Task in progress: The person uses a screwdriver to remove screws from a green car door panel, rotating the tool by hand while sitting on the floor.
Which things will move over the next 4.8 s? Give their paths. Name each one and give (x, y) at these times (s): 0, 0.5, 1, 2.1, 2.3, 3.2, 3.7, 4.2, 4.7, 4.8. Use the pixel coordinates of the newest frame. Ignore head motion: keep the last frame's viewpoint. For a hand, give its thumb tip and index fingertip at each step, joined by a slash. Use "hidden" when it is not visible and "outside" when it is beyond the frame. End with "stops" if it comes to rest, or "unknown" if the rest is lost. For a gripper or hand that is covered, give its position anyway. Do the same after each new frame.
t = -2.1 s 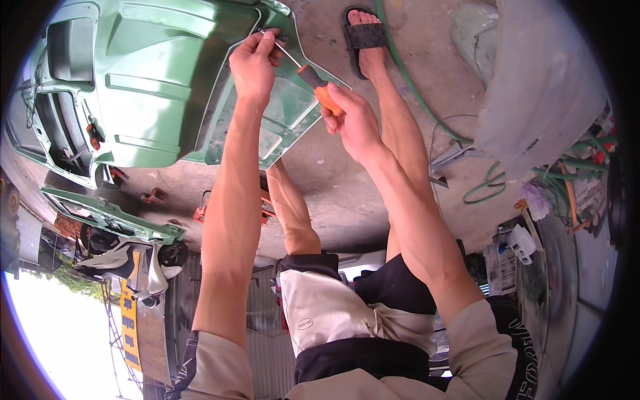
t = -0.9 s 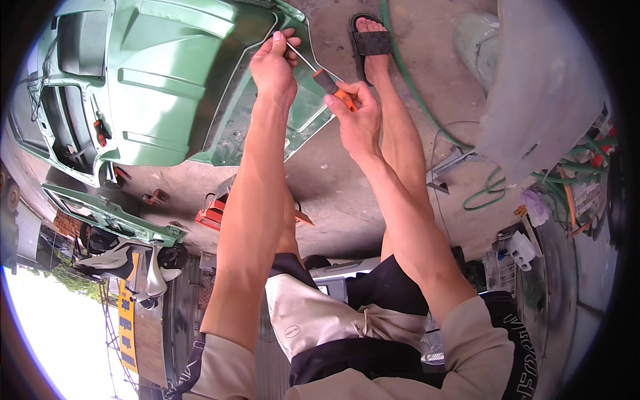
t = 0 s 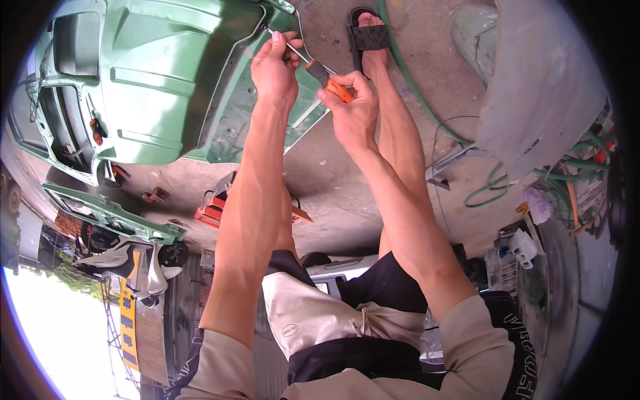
orange and grey screwdriver: (317, 71) (319, 68) (314, 75) (315, 74) (314, 94) (293, 99) (314, 87) (320, 79) (304, 70) (302, 64)
left hand: (275, 32)/(291, 34) (277, 31)/(290, 35) (274, 33)/(288, 37) (259, 23)/(275, 29) (262, 37)/(274, 41) (267, 152)/(275, 156) (278, 73)/(299, 73) (302, 37)/(314, 40) (297, 46)/(317, 55) (305, 69)/(324, 82)
right hand: (323, 82)/(327, 83) (322, 89)/(336, 81) (350, 76)/(319, 93) (317, 99)/(330, 88) (312, 111)/(321, 98) (291, 113)/(303, 105) (317, 102)/(319, 78) (321, 93)/(327, 73) (299, 80)/(318, 58) (296, 74)/(318, 51)

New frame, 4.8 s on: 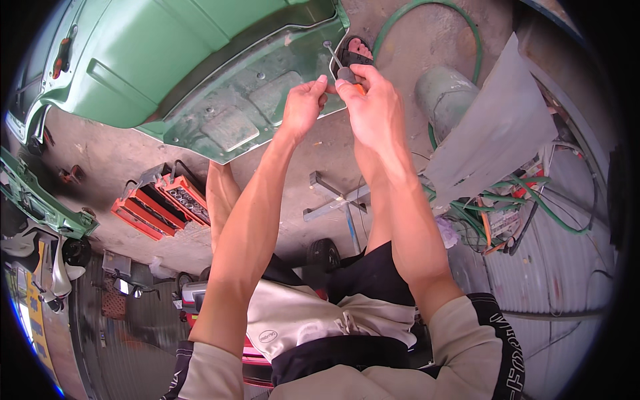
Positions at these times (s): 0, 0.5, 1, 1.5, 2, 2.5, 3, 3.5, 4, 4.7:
orange and grey screwdriver: (345, 74) (353, 66) (363, 57) (354, 61) (378, 96) (347, 43) (349, 46) (365, 58) (203, 157) (139, 166)
left hand: (325, 76)/(334, 94) (257, 156)/(266, 171) (228, 140)/(244, 141) (235, 141)/(248, 142) (269, 162)/(277, 158) (292, 160)/(298, 158) (316, 162)/(323, 159) (278, 159)/(291, 162) (180, 176)/(187, 172) (184, 166)/(189, 164)
right hand: (344, 81)/(359, 69) (353, 55)/(356, 56) (363, 44)/(366, 50) (354, 44)/(357, 48) (370, 95)/(374, 91) (337, 30)/(328, 37) (334, 32)/(331, 39) (349, 43)/(357, 49) (196, 163)/(199, 155) (139, 178)/(142, 158)

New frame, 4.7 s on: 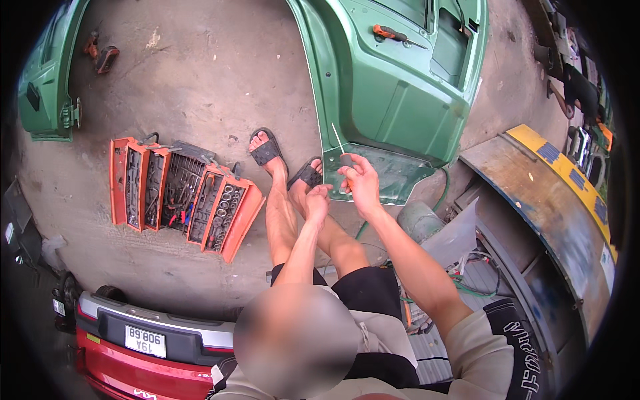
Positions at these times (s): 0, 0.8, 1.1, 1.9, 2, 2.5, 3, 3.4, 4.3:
orange and grey screwdriver: (346, 160) (329, 118) (327, 108) (340, 96) (338, 92) (340, 93) (342, 95) (337, 84) (338, 86)
left hand: (323, 183)/(330, 185) (320, 91)/(324, 99) (317, 88)/(323, 93) (324, 89)/(328, 94) (322, 89)/(326, 95) (332, 86)/(337, 97) stops
right hand: (342, 167)/(343, 155) (329, 122)/(329, 121) (328, 110)/(332, 110) (343, 97)/(343, 99) (345, 90)/(341, 95) (337, 97)/(337, 98) (340, 99)/(345, 99) (344, 93)/(350, 80) (341, 93)/(351, 81)

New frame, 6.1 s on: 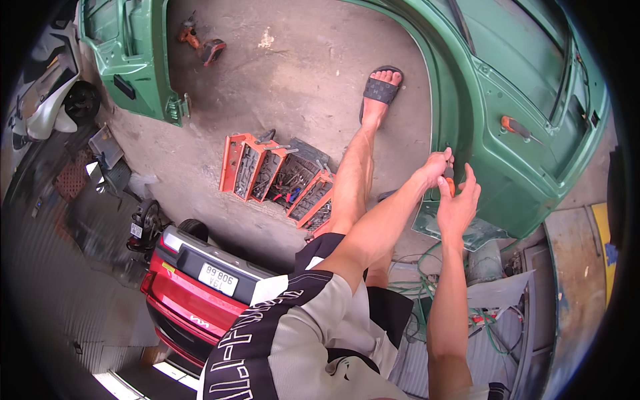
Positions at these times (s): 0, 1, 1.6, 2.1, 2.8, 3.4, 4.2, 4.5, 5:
orange and grey screwdriver: (449, 173) (450, 167) (454, 162) (456, 158) (453, 161) stops
left hand: (442, 140)/(446, 155) (442, 141)/(445, 150) (434, 136)/(442, 146) (434, 133)/(441, 142) (433, 129)/(443, 142) (442, 133)/(447, 143) (435, 137)/(445, 145) (435, 136)/(444, 144) (439, 133)/(444, 145)
right hand: (439, 177)/(459, 164) (451, 175)/(456, 175) (450, 166)/(463, 165) (457, 169)/(468, 163) (454, 170)/(466, 163) (456, 173)/(464, 167) (446, 174)/(454, 164) (455, 169)/(466, 167) (451, 184)/(451, 171)

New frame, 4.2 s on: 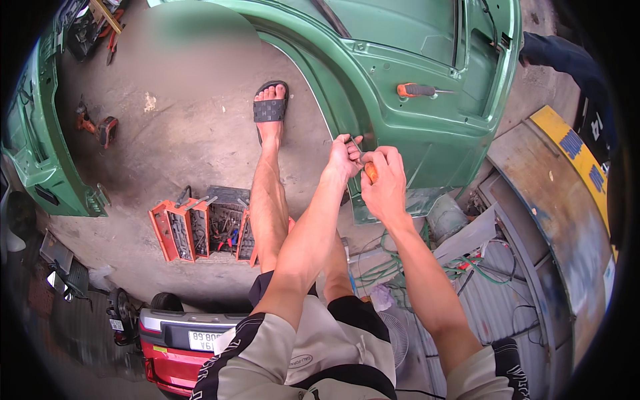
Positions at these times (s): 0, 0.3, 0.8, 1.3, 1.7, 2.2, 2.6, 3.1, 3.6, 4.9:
orange and grey screwdriver: (365, 159) (370, 156) (368, 156) (349, 162) (305, 175) (278, 150) (291, 165) (308, 176) (300, 161) (400, 122)
pry tool with ribbed orange and grey handle: (421, 90) (421, 90) (421, 90) (421, 90) (421, 90) (421, 90) (421, 90) (421, 90) (424, 73) outside
left hand: (347, 134)/(359, 137) (346, 132)/(358, 137) (349, 128)/(358, 137) (309, 117)/(317, 124) (182, 144)/(184, 141) (150, 155)/(149, 154) (210, 159)/(215, 157) (330, 92)/(326, 84) (403, 77)/(404, 60) (353, 55)/(354, 60)
right hand: (365, 171)/(368, 158) (371, 163)/(383, 155) (374, 177)/(368, 166) (356, 175)/(362, 166) (317, 185)/(318, 178) (288, 154)/(289, 151) (300, 174)/(303, 166) (303, 193)/(301, 184) (293, 178)/(292, 169) (401, 134)/(406, 134)

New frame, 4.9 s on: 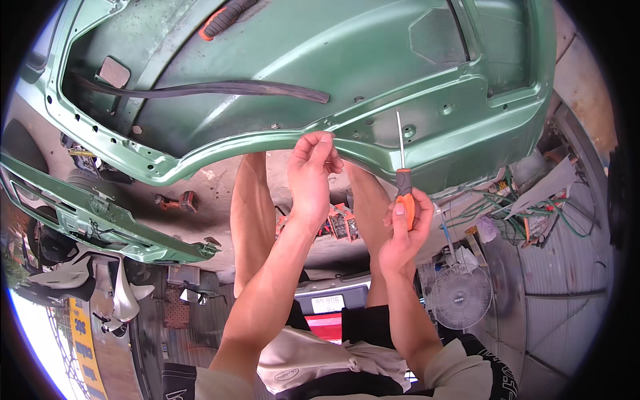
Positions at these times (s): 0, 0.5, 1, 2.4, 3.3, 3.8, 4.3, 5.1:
orange and grey screwdriver: (403, 181) (409, 152) (416, 184) (384, 143) (387, 144) (388, 150) (387, 142) (386, 138)
left hand: (325, 137)/(330, 136) (225, 116)/(236, 117) (351, 138)/(354, 141) (379, 131)/(381, 134) (385, 127)/(385, 132) (386, 127)/(386, 135) (383, 128)/(391, 134) (377, 123)/(386, 127)
right hand: (400, 203)/(412, 190) (414, 185)/(428, 164) (427, 206)/(436, 197) (382, 158)/(400, 148) (387, 153)/(400, 148) (402, 147)/(393, 149) (388, 151)/(397, 141) (387, 143)/(388, 146)

